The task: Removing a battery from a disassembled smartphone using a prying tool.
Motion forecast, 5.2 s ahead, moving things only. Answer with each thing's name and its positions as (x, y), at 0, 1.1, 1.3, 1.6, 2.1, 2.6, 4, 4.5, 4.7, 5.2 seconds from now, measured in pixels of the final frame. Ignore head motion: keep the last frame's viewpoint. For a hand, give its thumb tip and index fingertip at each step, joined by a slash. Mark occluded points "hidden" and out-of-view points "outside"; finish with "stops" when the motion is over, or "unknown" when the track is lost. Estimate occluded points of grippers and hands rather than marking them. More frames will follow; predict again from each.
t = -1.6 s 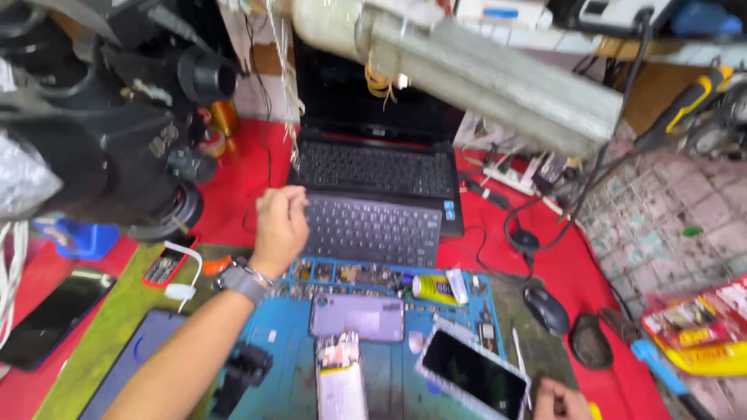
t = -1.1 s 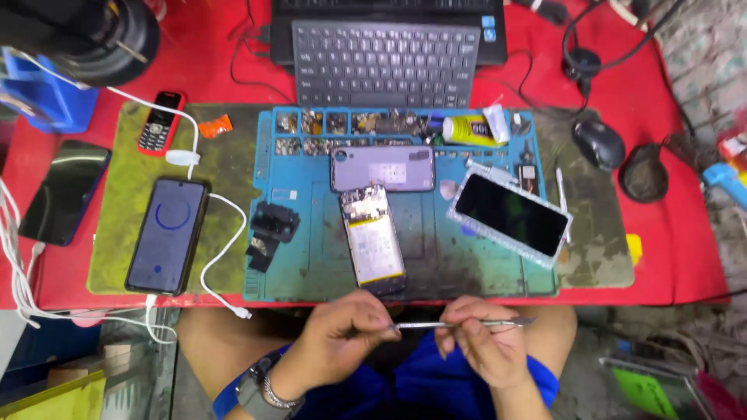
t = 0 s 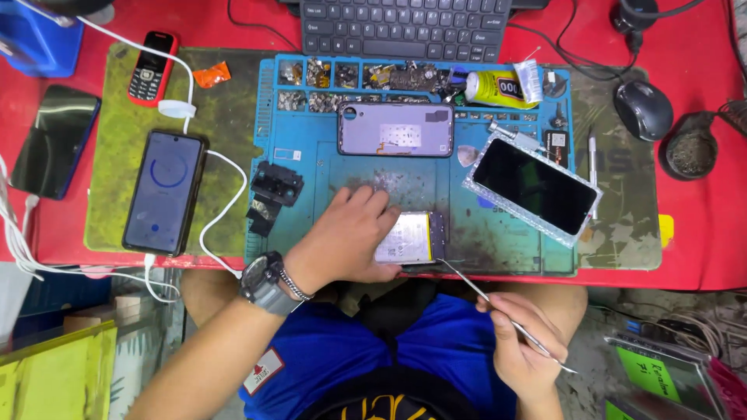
metal prying tool: (507, 315) (476, 305) (468, 306) (461, 315) (460, 325) (459, 319) (451, 320) (437, 309) (419, 311) (409, 316)
left hand: (396, 271)/(393, 212) (364, 271)/(362, 224) (368, 269)/(364, 222) (369, 270)/(367, 223) (371, 271)/(367, 221) (371, 270)/(367, 222) (372, 271)/(367, 223) (371, 272)/(367, 223) stops
right hand: (497, 310)/(491, 299) (465, 306)/(454, 295) (458, 310)/(444, 295) (456, 323)/(441, 302) (453, 325)/(448, 314) (452, 316)/(450, 311) (439, 314)/(434, 304) (422, 306)/(416, 296) (411, 311)/(405, 303) (401, 313)/(399, 309)

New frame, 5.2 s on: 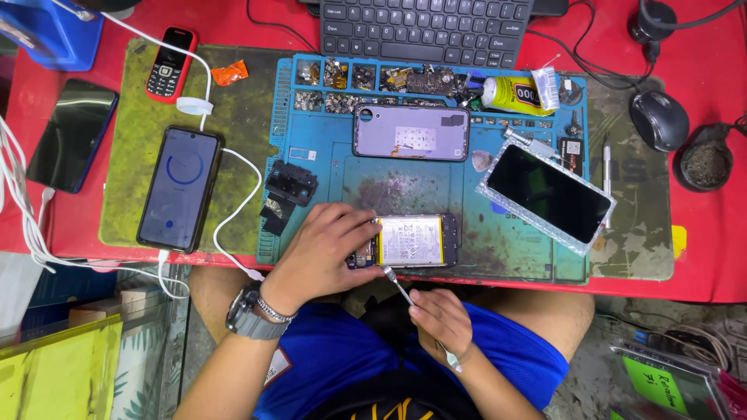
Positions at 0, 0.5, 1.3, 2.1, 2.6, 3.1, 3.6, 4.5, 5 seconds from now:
metal prying tool: (421, 317) (437, 325) (489, 322) (489, 306) (490, 309) (489, 309) (493, 308) (474, 326) (454, 329)
left hand: (384, 274)/(381, 228) (390, 269)/(385, 267) (385, 275)/(390, 264) (393, 266)/(388, 264) (401, 272)/(402, 271) (397, 268)/(404, 270) (395, 273)/(411, 268) (415, 271)/(418, 269) (417, 268)/(417, 266)
right hand: (413, 313)/(412, 310) (427, 323)/(424, 315) (479, 318)/(477, 308) (481, 301)/(477, 291) (480, 303)/(478, 293) (479, 304)/(476, 293) (482, 300)/(478, 290) (462, 320)/(454, 306) (445, 325)/(443, 314)

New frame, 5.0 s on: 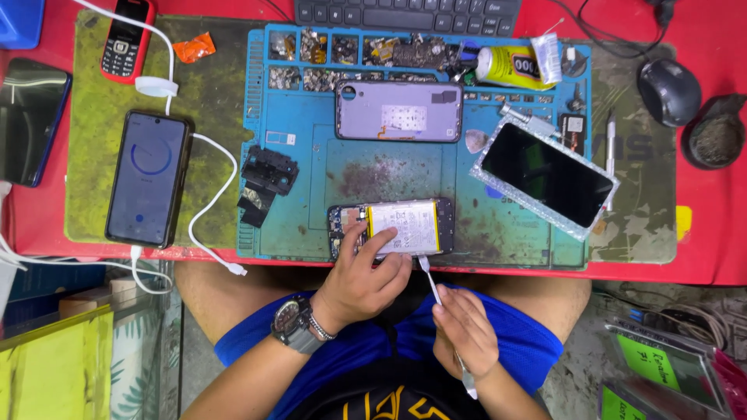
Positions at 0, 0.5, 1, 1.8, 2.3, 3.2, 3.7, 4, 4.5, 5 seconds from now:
metal prying tool: (447, 325) (431, 304) (426, 314) (441, 312) (407, 296) (402, 284) (405, 294) (395, 285) (405, 291) (402, 295)
silver phone battery with yellow edges: (403, 228) (402, 224) (401, 224) (399, 223) (395, 218) (396, 212) (396, 221) stops
opened smartphone body: (391, 229) (390, 226) (390, 226) (390, 225) (383, 220) (385, 214) (387, 222) (386, 216) (388, 217) (388, 223)
left hand: (406, 265)/(406, 263) (402, 268)/(405, 259) (389, 261)/(382, 197) (386, 260)/(379, 200) (382, 254)/(375, 193) stops
right hand: (438, 321)/(435, 310) (426, 311)/(422, 299) (415, 308)/(413, 298) (433, 295)/(425, 281) (407, 286)/(404, 278) (400, 279)/(399, 297) (401, 279)/(404, 294) (395, 276)/(395, 290) (404, 274)/(404, 287) (400, 273)/(401, 290)

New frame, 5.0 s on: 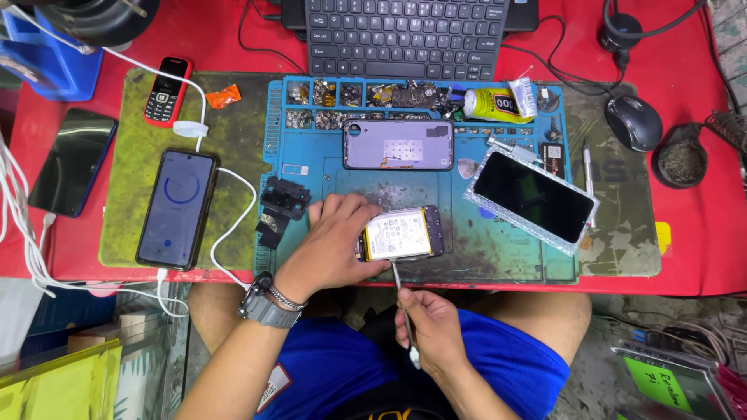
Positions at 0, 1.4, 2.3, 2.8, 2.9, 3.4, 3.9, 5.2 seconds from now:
metal prying tool: (404, 308) (403, 299) (409, 278) stops
silver phone battery with yellow edges: (397, 234) (396, 234) (395, 232) (394, 223) (394, 223) (387, 195) (389, 189) (399, 144)
opened smartphone body: (389, 237) (389, 238) (391, 232) (393, 228) (392, 229) (387, 242) (385, 250) (385, 254)
left hand: (387, 267)/(380, 211) (386, 271)/(380, 214) (382, 270)/(378, 214) (367, 239)/(374, 221) (358, 236)/(376, 220) (370, 203)/(369, 212) (373, 194)/(371, 193) (382, 159)/(365, 185)
right hand: (402, 286)/(403, 303) (406, 285)/(406, 301) (410, 289)/(406, 255) (415, 289)/(405, 252) stops

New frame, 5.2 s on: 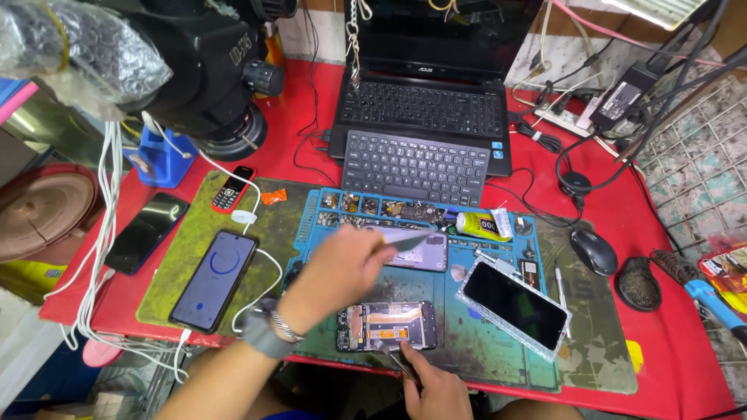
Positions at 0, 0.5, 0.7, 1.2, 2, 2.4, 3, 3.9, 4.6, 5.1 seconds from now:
metal prying tool: (404, 367) (405, 367) (406, 372) (420, 370) (573, 322) (585, 330) stops
silver phone battery with yellow edges: (404, 243) (388, 233) (378, 227) (353, 212) (359, 340) (394, 335) (404, 328) (412, 344) (414, 349) (412, 354)
right hand: (411, 379)/(402, 339) (411, 375)/(402, 337) (411, 379)/(404, 342) (408, 389)/(422, 340) (572, 336)/(582, 321) (412, 342)/(408, 338) (416, 319)/(411, 319) (426, 348)/(418, 343) (434, 351)/(423, 334) (426, 369)/(419, 352)

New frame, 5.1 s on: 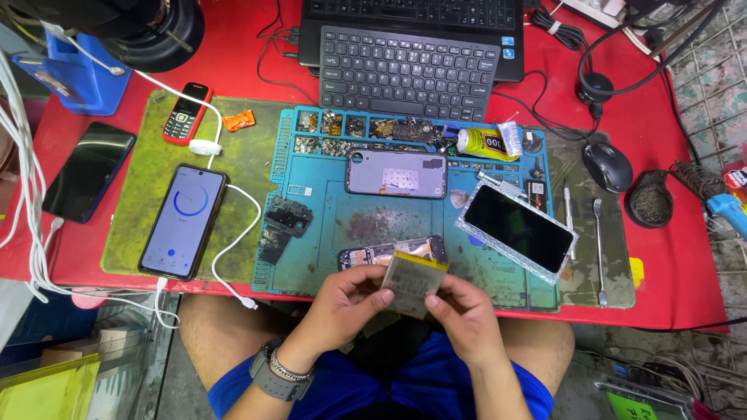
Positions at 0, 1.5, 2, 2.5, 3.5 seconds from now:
silver phone battery with yellow edges: (412, 285) (401, 288) (399, 277) (389, 267) (298, 139)
left hand: (391, 294)/(402, 277) (383, 314)/(390, 301) (383, 304)/(363, 320) (377, 279)/(383, 268) (273, 149)/(285, 145)

